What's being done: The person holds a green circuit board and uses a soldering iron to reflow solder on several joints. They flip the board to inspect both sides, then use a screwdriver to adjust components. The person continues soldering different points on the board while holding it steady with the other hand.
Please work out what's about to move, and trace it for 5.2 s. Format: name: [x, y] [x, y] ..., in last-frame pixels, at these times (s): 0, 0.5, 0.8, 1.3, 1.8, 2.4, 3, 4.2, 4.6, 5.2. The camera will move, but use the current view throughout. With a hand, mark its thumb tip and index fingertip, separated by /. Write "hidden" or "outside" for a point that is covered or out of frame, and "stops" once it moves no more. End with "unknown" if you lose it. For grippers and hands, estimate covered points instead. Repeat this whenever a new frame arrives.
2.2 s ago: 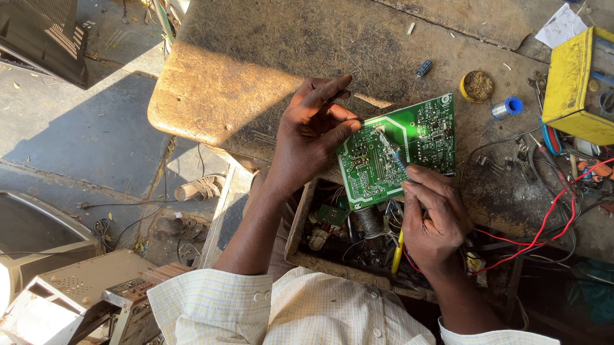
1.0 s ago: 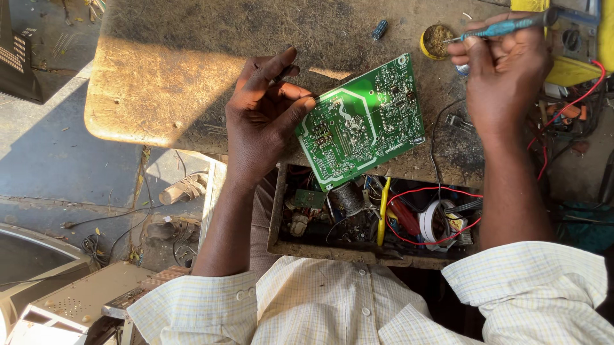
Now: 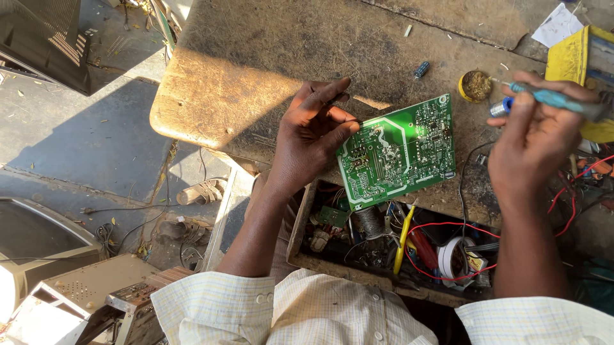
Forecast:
small blue-handled soldering iron: [547, 97] [452, 173] [425, 173] [401, 168] [406, 172] [405, 171] [399, 176] [406, 165] [405, 170] [536, 184]
left hand: [355, 126]/[347, 80] [355, 125]/[348, 80] [354, 127]/[348, 81] [355, 126]/[347, 82] [353, 127]/[346, 83] [354, 127]/[347, 82] [354, 127]/[348, 84] [354, 127]/[348, 83] [352, 128]/[347, 82] [345, 132]/[338, 89]
right hand: [522, 91]/[542, 87] [463, 182]/[490, 170] [426, 184]/[440, 182] [409, 183]/[413, 191] [405, 187]/[418, 184] [414, 184]/[417, 175] [416, 184]/[412, 179] [410, 180]/[413, 177] [408, 182]/[405, 183] [527, 196]/[542, 198]

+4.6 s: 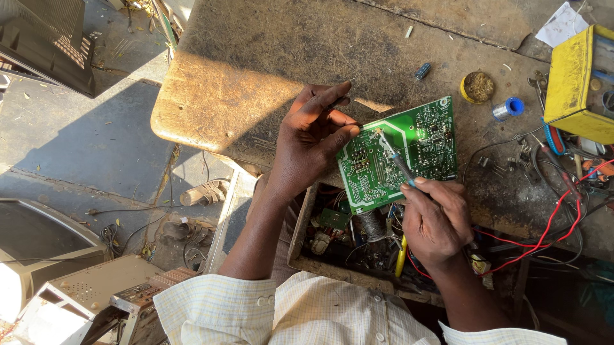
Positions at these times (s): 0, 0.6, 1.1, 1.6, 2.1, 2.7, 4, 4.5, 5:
green circuit board: [398, 153] [394, 159] [387, 161] [398, 159] [398, 156] stops
small blue-handled soldering iron: [407, 172] [540, 186] [519, 178] stops
large black-handled soldering iron: hidden outside outside outside [592, 211] [491, 176] [474, 173] [467, 178] [472, 175]
left hand: [354, 131]/[348, 85] [347, 135]/[339, 92] [338, 133]/[331, 92] [351, 131]/[343, 85] [356, 129]/[349, 84] [357, 132]/[349, 83] stops
right hand: [410, 185]/[407, 186] [531, 199]/[546, 201] [546, 220]/[574, 217] outside outside [519, 199]/[543, 187] [491, 192]/[503, 180] [486, 201]/[495, 189] [494, 191]/[515, 176]

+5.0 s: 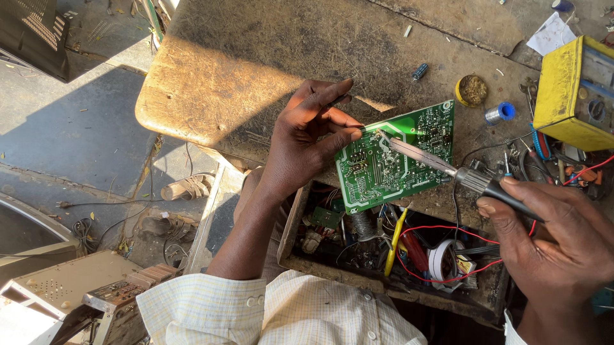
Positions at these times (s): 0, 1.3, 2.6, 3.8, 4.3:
right hand: [490, 196]/[511, 183] [491, 203]/[506, 188] [490, 200]/[501, 187] [487, 194]/[490, 186] [486, 194]/[488, 185]

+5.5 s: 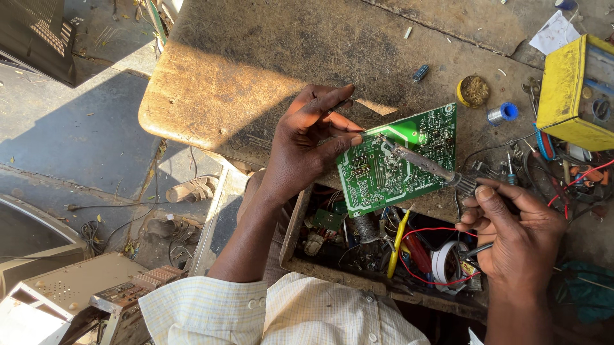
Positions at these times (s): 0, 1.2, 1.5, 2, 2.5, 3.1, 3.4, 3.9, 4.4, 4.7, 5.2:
large black-handled soldering iron: [460, 182] [612, 187] [551, 194] [474, 192] [467, 191] [464, 193] [463, 194] [467, 192] [465, 197] stops
right hand: [485, 191]/[483, 183] [607, 237]/[579, 239] [557, 223]/[574, 215] [499, 211]/[517, 201] [496, 211]/[511, 197] [482, 214]/[501, 204] [487, 211]/[502, 198] [491, 207]/[496, 201] stops

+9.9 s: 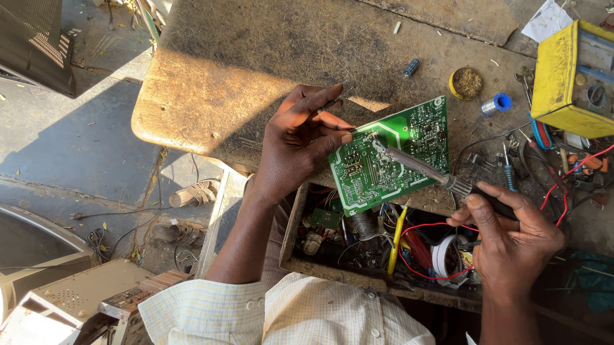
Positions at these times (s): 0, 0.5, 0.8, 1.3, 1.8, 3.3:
large black-handled soldering iron: [457, 186] [456, 184] [455, 184] [451, 186] [459, 190] [476, 159]
right hand: [474, 198]/[479, 189] [475, 195]/[475, 188] [474, 193]/[474, 185] [472, 194]/[468, 189] [481, 200]/[476, 196] [502, 159]/[499, 158]

